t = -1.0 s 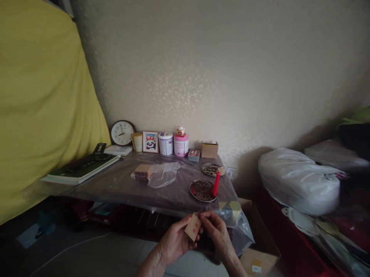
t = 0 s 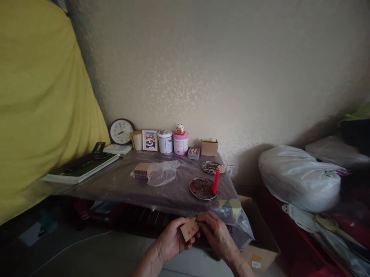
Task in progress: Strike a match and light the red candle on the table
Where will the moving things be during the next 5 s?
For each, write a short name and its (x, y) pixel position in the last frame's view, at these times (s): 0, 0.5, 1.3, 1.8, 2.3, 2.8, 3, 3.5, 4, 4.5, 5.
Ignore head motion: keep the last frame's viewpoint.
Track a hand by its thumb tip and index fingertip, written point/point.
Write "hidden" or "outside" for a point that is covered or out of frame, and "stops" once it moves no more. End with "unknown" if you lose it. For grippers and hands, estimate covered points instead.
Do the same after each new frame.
small brown matchbox: (190, 229) (188, 230) (187, 231) (187, 233) (188, 227) (193, 229) (195, 230) (196, 233) (194, 226) (194, 222) (197, 226)
wooden matchstick: hidden hidden hidden hidden hidden (199, 220) (201, 221) (203, 220) (213, 208) (208, 211) (204, 215)
left hand: (189, 218)/(197, 225) (188, 219)/(196, 225) (188, 219)/(197, 220) (189, 223)/(198, 222) (187, 217)/(196, 215) (190, 221)/(196, 210) (193, 237)/(198, 215) (195, 253)/(200, 217) (193, 243)/(198, 213) (195, 238)/(196, 207) (196, 242)/(198, 210)
right hand: (200, 223)/(196, 224) (199, 225)/(194, 226) (198, 229)/(196, 236) (199, 229)/(199, 234) (198, 222)/(196, 221) (202, 220)/(203, 222) (204, 220)/(205, 223) (206, 218)/(205, 220) (219, 209)/(221, 210) (215, 210)/(216, 211) (209, 214)/(209, 215)

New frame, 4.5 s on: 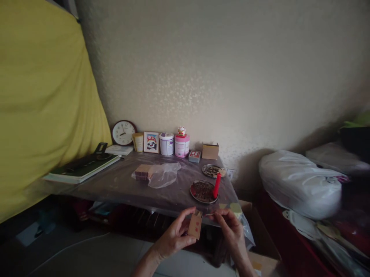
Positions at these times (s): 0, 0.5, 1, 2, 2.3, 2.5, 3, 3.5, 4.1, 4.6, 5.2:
small brown matchbox: (195, 225) (197, 230) (199, 231) (191, 215) (192, 216) (193, 218) (194, 219) (196, 218) (196, 219) (196, 221) (197, 223)
wooden matchstick: (209, 215) (205, 218) (204, 221) hidden hidden hidden hidden hidden hidden hidden hidden
left hand: (195, 241)/(197, 211) (196, 246)/(199, 213) (197, 247)/(200, 215) (192, 224)/(192, 208) (193, 224)/(192, 210) (194, 225)/(193, 214) (194, 226)/(194, 215) (193, 222)/(194, 213) (192, 224)/(193, 214) (192, 225)/(194, 215) (193, 227)/(195, 217)
right hand: (216, 214)/(217, 215) (210, 217)/(210, 218) (209, 219)/(208, 219) (201, 225)/(201, 214) (197, 228)/(197, 216) (198, 227)/(197, 216) (199, 225)/(198, 218) (201, 224)/(200, 217) (202, 224)/(200, 219) (202, 227)/(200, 221) (203, 230)/(201, 226)

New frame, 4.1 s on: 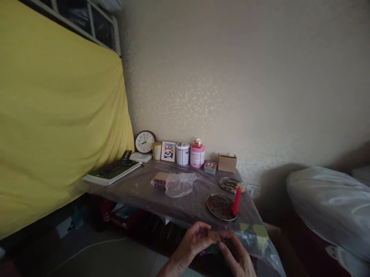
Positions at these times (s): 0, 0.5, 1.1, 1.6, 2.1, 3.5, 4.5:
left hand: (210, 241)/(211, 230) (211, 242)/(212, 231) (212, 245)/(213, 234) (214, 246)/(215, 235) (216, 249)/(216, 232) (211, 238)/(213, 229) (210, 234)/(212, 229)
right hand: (221, 244)/(219, 237) (222, 246)/(219, 240) (223, 250)/(220, 246) (224, 250)/(220, 246) (222, 252)/(221, 244) (226, 242)/(224, 236) (226, 241)/(222, 237)

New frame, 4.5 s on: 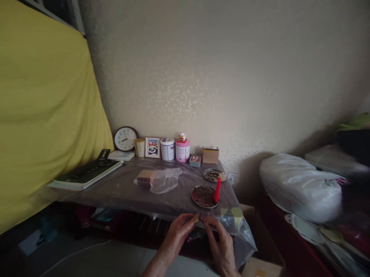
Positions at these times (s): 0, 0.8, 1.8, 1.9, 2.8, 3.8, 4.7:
small brown matchbox: (195, 219) (195, 218) (195, 218) (196, 219) (193, 217) (197, 217) (192, 211)
wooden matchstick: (202, 220) (202, 220) (203, 220) (204, 221) (208, 213) (205, 216) (218, 210)
left hand: (193, 222)/(196, 217) (193, 222)/(195, 217) (194, 222)/(195, 218) (194, 221)/(196, 218) (191, 218)/(194, 215) (193, 217)/(196, 214) (187, 213)/(191, 210)
right hand: (208, 226)/(204, 223) (208, 225)/(205, 223) (209, 225)/(206, 223) (208, 226)/(206, 223) (214, 223)/(210, 219) (211, 222)/(208, 221) (226, 215)/(223, 215)

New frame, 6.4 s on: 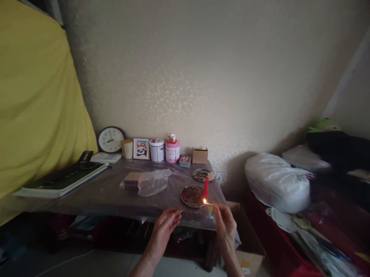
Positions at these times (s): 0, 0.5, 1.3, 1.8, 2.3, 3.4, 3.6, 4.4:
wooden matchstick: hidden (213, 192) (215, 176) (212, 178) (211, 178) (219, 175) (259, 184) (236, 189)

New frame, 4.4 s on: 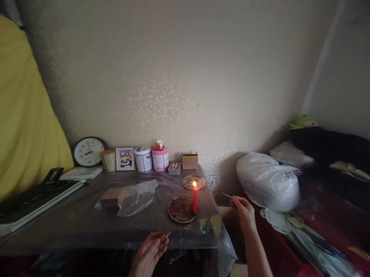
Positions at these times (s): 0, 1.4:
wooden matchstick: (227, 195) (210, 187)
right hand: (232, 196)/(234, 199) (212, 190)/(210, 192)

